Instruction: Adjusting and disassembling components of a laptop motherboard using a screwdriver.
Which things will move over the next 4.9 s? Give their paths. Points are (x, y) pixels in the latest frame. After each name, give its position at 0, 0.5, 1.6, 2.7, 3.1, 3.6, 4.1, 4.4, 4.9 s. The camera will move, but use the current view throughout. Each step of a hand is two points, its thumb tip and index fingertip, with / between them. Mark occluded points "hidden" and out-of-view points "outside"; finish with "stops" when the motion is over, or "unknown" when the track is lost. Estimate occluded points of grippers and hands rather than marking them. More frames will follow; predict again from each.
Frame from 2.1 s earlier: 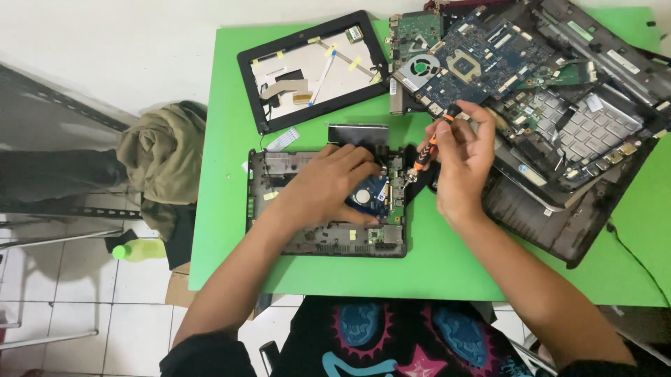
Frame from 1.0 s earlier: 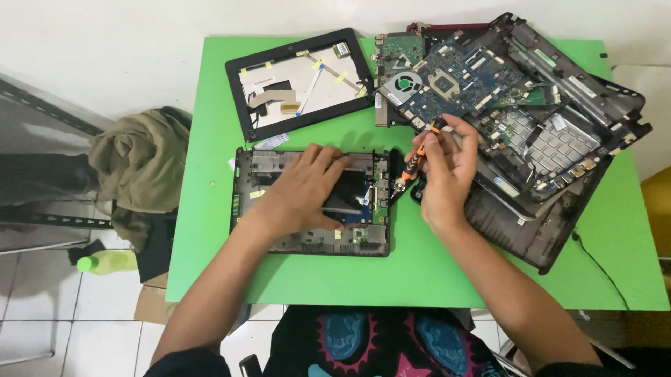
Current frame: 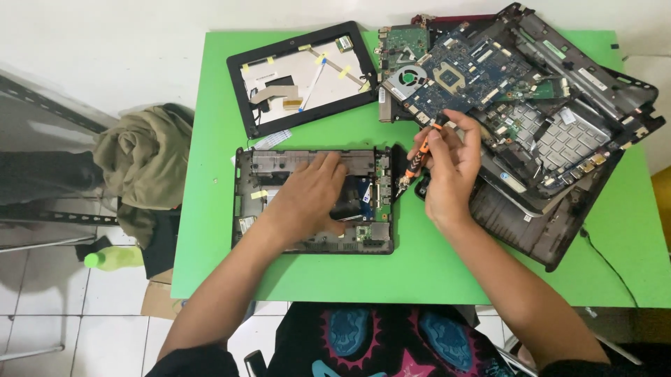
orange and black screwdriver: (420, 153) (422, 152) (383, 189) stops
blue hard drive with black flap: (351, 198) (348, 198) (342, 196) (348, 129) (343, 131) (343, 130) (344, 133) stops
left hand: (341, 234)/(341, 175) (337, 230)/(337, 172) (335, 217)/(332, 182) (342, 147)/(342, 110) (339, 139)/(333, 98) (351, 143)/(324, 99) (334, 119)/(328, 102) (340, 136)/(344, 124) (341, 130)/(338, 125)
right hand: (437, 134)/(447, 114) (436, 133)/(447, 115) (379, 168)/(376, 150) (378, 172)/(374, 149) stops

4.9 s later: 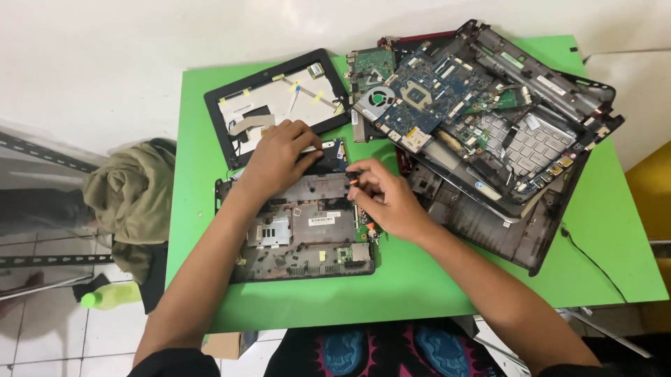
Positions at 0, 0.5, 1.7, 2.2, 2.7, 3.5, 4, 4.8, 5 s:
orange and black screwdriver: (362, 203) (371, 196) (380, 173) (370, 172) (368, 172) (362, 177) (357, 180) (350, 180) (351, 180)
left hand: (319, 155)/(316, 150) (323, 196)/(324, 176) (325, 181)/(328, 172) (324, 182)/(327, 172) (325, 182)/(326, 167) (326, 182)/(326, 171) stops
right hand: (353, 192)/(349, 170) (366, 176)/(366, 153) (392, 162)/(400, 135) (377, 166)/(391, 144) (377, 170)/(394, 149) (372, 177)/(384, 156) (362, 183)/(371, 163) (351, 184)/(356, 167) (358, 179)/(358, 161)

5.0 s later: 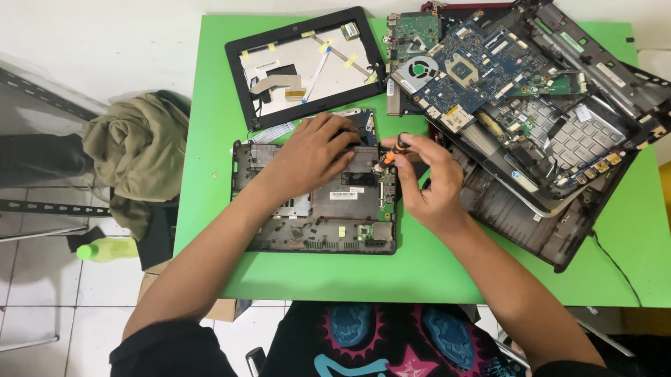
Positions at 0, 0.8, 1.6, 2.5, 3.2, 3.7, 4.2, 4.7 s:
orange and black screwdriver: (391, 155) (459, 152) (449, 150) (447, 148) (441, 150) (440, 150) (447, 141) (445, 132)
left hand: (354, 155)/(354, 145) (365, 187)/(364, 128) (353, 178)/(352, 128) (364, 181)/(369, 147) (317, 145)/(324, 126) (325, 146)/(338, 137) (340, 164)/(353, 141) (338, 179)/(348, 150)
right hand: (398, 154)/(402, 134) (471, 132)/(501, 111) (469, 123)/(492, 104) (466, 125)/(486, 106) (461, 125)/(482, 104) (455, 121)/(473, 108) (465, 121)/(492, 106) (463, 122)/(480, 111)

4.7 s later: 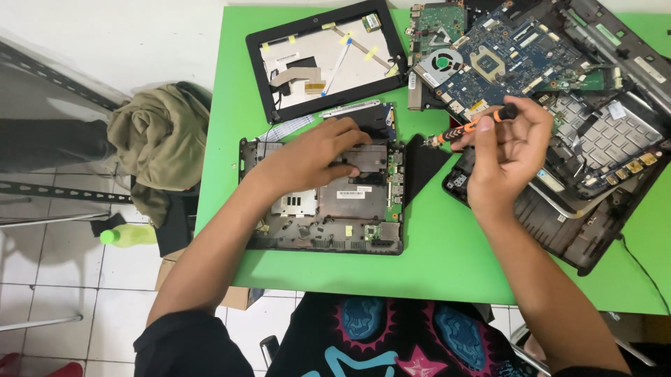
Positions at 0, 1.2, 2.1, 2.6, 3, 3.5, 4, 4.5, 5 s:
right hand: (488, 118)/(507, 106) (487, 116)/(499, 98) stops

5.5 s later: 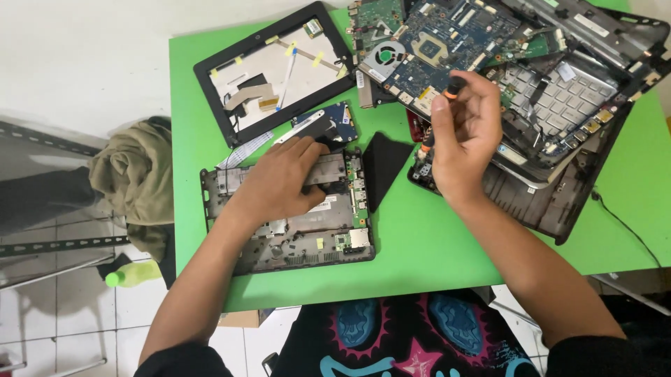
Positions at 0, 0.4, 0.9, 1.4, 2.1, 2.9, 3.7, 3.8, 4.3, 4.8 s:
orange and black screwdriver: (440, 117) (445, 106) (435, 112) (428, 113) (425, 114) (370, 178) (378, 150) (382, 146) (397, 225) hidden
laptop bottom case with green port board: (288, 213) (286, 211) (267, 194) (283, 209) (293, 216) stops
left hand: (315, 192)/(324, 155) (318, 188)/(319, 158) (267, 165)/(273, 146) (293, 183)/(299, 163) (325, 195)/(332, 161) (292, 128)/(290, 117) (308, 141)/(302, 122) (307, 141)/(295, 117) (296, 138)/(302, 114) (306, 74)/(310, 55)
right hand: (444, 97)/(455, 76) (436, 100)/(444, 81) (432, 104)/(432, 88) (425, 106)/(424, 92) (420, 113)/(422, 94) (352, 179)/(345, 161) (369, 155)/(363, 133) (377, 147)/(370, 125) (357, 181)/(339, 169) (379, 179)/(364, 164)

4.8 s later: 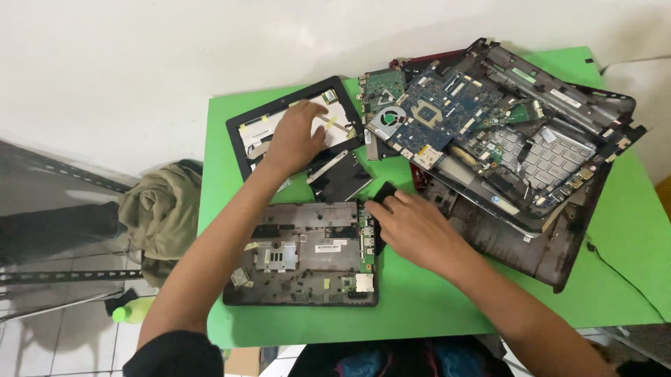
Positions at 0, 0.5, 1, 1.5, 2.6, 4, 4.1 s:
small green wireless card: (329, 96) (333, 96) hidden hidden (419, 127) stops
left hand: (322, 129)/(326, 113) (331, 107)/(327, 101) (324, 98)/(328, 89) (334, 121)/(332, 119) (356, 272)/(348, 252) (360, 282)/(356, 280) (359, 282)/(355, 281)
right hand: (383, 221)/(370, 207) (391, 218)/(375, 185) (385, 211)/(379, 193) (389, 184)/(395, 177) (379, 204)/(380, 190) (380, 211)/(364, 196) (380, 212)/(363, 197)

